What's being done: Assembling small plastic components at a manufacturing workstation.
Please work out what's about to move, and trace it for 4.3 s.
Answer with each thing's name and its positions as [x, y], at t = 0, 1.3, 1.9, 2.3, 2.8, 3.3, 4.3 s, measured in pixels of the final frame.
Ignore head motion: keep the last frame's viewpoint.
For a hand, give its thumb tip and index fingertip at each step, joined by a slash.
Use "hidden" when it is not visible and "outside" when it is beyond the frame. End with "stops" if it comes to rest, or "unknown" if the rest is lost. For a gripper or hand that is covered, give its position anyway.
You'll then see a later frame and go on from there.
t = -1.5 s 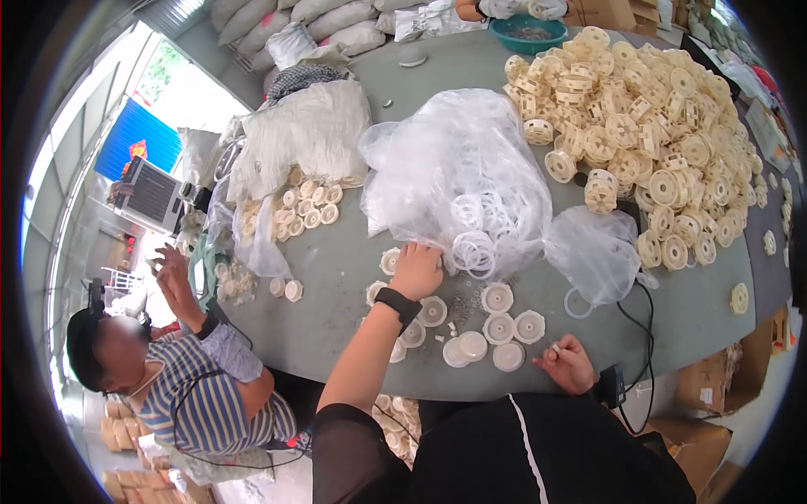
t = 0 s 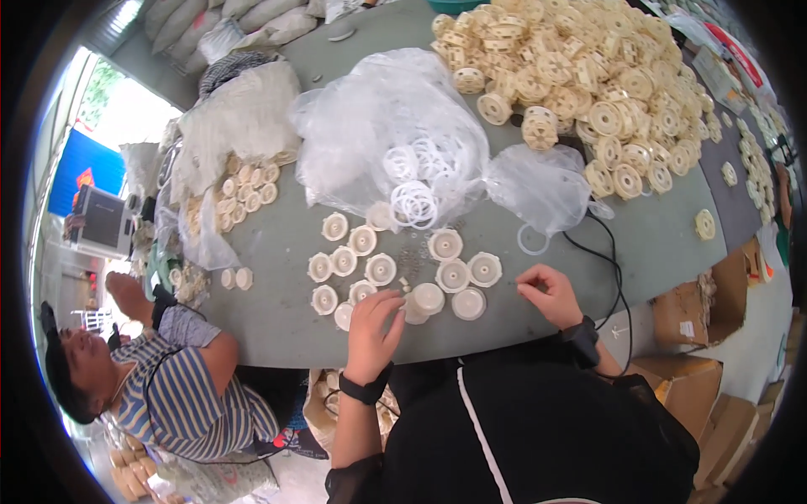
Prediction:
cream plastic wheel housing: [484, 268] [501, 251] [523, 295] [532, 292] [532, 286] [529, 284] [456, 293]
white plastic ring: hidden hidden hidden hidden hidden [388, 219] [456, 295]
left hand: [401, 316]/[401, 303] [425, 310]/[425, 298] [470, 239]/[472, 229] [512, 252]/[517, 243] [461, 224]/[458, 217] [389, 213]/[383, 208] [435, 311]/[439, 302]
right hand: [523, 284]/[522, 282] [514, 259]/[513, 254] [536, 280]/[524, 286] [544, 277]/[535, 285] [546, 273]/[537, 281] [545, 272]/[528, 277] [478, 279]/[464, 288]

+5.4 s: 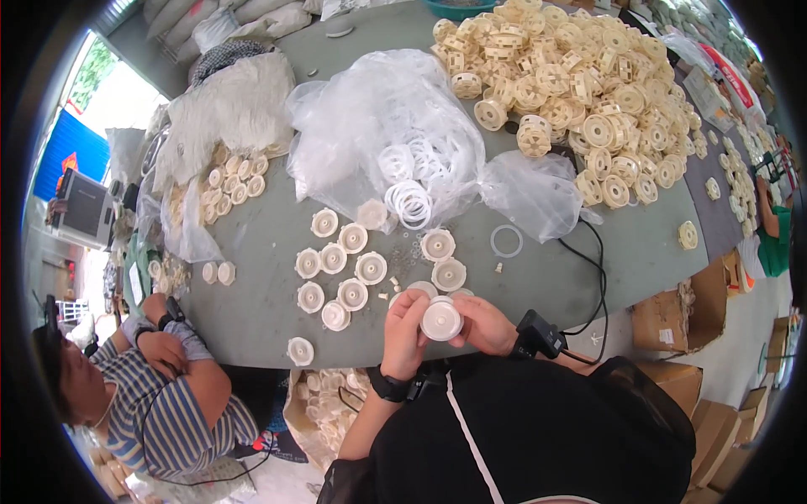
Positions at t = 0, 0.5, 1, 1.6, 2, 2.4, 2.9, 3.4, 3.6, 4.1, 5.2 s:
cream plastic wheel housing: [441, 320] [423, 317] [328, 382] hidden hidden hidden hidden hidden hidden hidden hidden
cream plastic wheel housing: [422, 291] [422, 291] [422, 291] [417, 295] [468, 274] [477, 269] [444, 286] [438, 292] [438, 290] [438, 308] [314, 390]
white plastic ring: [441, 320] [423, 317] [328, 382] hidden hidden hidden hidden hidden hidden hidden hidden
white plastic ring: hidden hidden hidden hidden hidden [404, 209] [447, 286] [438, 292] [438, 290] [438, 308] [314, 390]
left hand: [423, 297]/[427, 300] [394, 311]/[411, 307] [319, 381]/[317, 378] [358, 329]/[354, 323] [408, 217]/[407, 208] [407, 221]/[402, 212] [430, 297]/[427, 295] [420, 300]/[417, 300] [415, 300]/[413, 299] [417, 299]/[416, 294] [302, 394]/[300, 386]
right hand: [454, 298]/[440, 313] [441, 333]/[429, 320] [460, 285]/[451, 279] [425, 311]/[416, 280] [458, 293]/[461, 255] [476, 270]/[470, 256] [456, 276]/[450, 270] [456, 289]/[451, 275] [454, 297]/[449, 274] [454, 296]/[447, 286] [457, 289]/[441, 278]

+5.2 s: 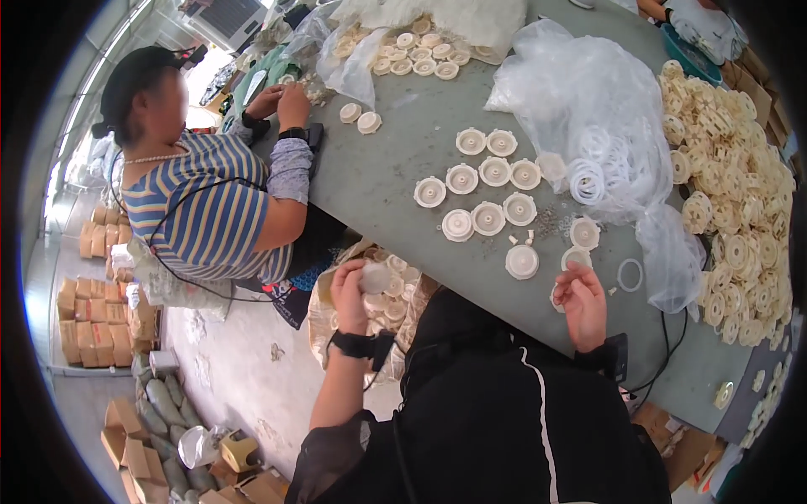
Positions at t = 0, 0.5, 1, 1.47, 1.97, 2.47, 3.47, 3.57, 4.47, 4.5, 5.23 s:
cream plastic wheel housing: [575, 258] [575, 258] [575, 258] [575, 258] [575, 258] [579, 261] [570, 276] [568, 279] [465, 275] [449, 273] hidden
white plastic ring: hidden hidden hidden [569, 179] [555, 187] [550, 234] [567, 276] [565, 279] [463, 274] [447, 272] hidden
left hand: [361, 273]/[364, 265] [506, 221]/[510, 212] [569, 185]/[566, 175] [561, 177]/[556, 174] [538, 189]/[538, 188] [528, 232]/[531, 236] [546, 267]/[547, 266] [547, 270]/[546, 268] [457, 265]/[460, 262] [437, 264]/[439, 262] [526, 222]/[530, 216]
right hand: [574, 283]/[568, 264] [598, 278]/[590, 266] [606, 291]/[596, 280] [603, 287]/[594, 275] [568, 275]/[570, 272] [573, 270]/[580, 268] [574, 292]/[572, 280] [577, 292]/[571, 284] [581, 269]/[571, 275] [583, 265]/[576, 270] [585, 263]/[592, 258]

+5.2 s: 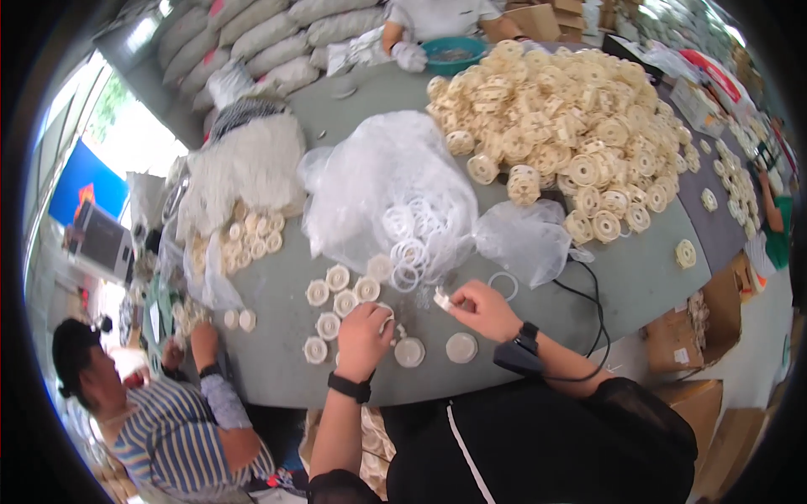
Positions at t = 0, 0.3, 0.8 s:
cream plastic wheel housing: [444, 301] [476, 320] [467, 315]
left hand: [386, 322]/[385, 317] [392, 295]/[395, 290] [397, 287]/[396, 283]
right hand: [453, 312]/[456, 304] [483, 325]/[481, 324] [478, 319]/[473, 317]

